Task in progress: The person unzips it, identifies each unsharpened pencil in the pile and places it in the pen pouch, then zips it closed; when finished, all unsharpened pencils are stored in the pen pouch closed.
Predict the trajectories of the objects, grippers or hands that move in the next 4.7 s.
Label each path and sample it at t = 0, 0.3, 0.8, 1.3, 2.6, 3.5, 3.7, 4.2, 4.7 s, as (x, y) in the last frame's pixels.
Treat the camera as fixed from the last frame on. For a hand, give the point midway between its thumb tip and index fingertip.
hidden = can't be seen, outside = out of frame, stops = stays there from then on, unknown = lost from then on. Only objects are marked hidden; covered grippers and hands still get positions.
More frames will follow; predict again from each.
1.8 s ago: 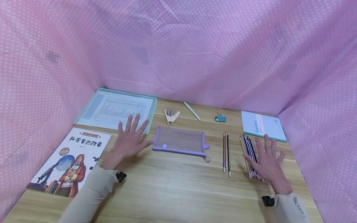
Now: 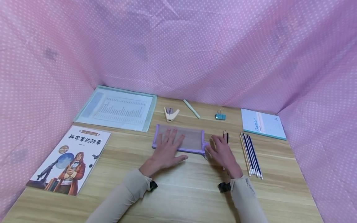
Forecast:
left hand: (184, 146) (188, 148) (187, 149) (186, 152) (188, 151) (202, 161) (204, 161) stops
right hand: (208, 142) (205, 144) (202, 145) (201, 145) (203, 144) stops

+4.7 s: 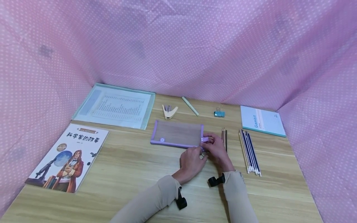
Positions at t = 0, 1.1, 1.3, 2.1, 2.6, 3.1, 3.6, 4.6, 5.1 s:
left hand: (204, 158) (200, 156) (199, 155) (196, 154) (194, 154) (191, 154) (188, 153) (178, 151) (176, 151)

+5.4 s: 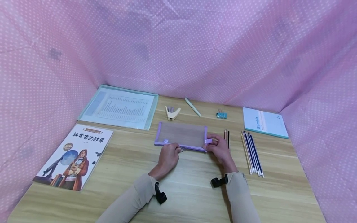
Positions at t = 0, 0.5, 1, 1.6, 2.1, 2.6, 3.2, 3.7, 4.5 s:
left hand: (179, 151) (175, 150) (171, 150) (167, 148) (164, 147) (158, 146) (154, 145) (149, 145) (147, 144)

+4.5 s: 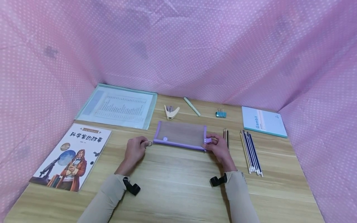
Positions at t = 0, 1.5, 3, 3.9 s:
left hand: (146, 143) (161, 143) (163, 142) (163, 145)

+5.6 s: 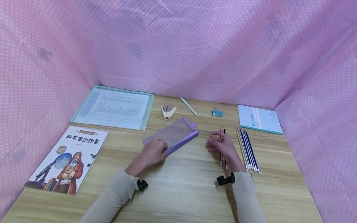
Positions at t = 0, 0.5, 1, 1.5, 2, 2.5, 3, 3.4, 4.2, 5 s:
dark blue striped pencil: (252, 151) (252, 151) (252, 151) (252, 151) (252, 151) (252, 151) (254, 152) (256, 153) (260, 155) (262, 154)
left hand: (163, 153) (167, 154) (169, 154) (171, 149) stops
right hand: (211, 137) (228, 137) (245, 141) (258, 145) (256, 149) (254, 149) (256, 150) (259, 150) stops

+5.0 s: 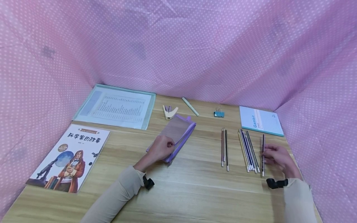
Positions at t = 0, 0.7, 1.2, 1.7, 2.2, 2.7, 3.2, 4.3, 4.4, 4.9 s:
dark blue striped pencil: (263, 155) (260, 151) (256, 150) (251, 150) (244, 149) (232, 149) (218, 147) (195, 146) (193, 146) (188, 145)
right hand: (262, 152) (263, 147) (259, 146) (253, 146) (246, 146) (234, 143) (219, 142) (196, 141) (195, 141) (190, 139)

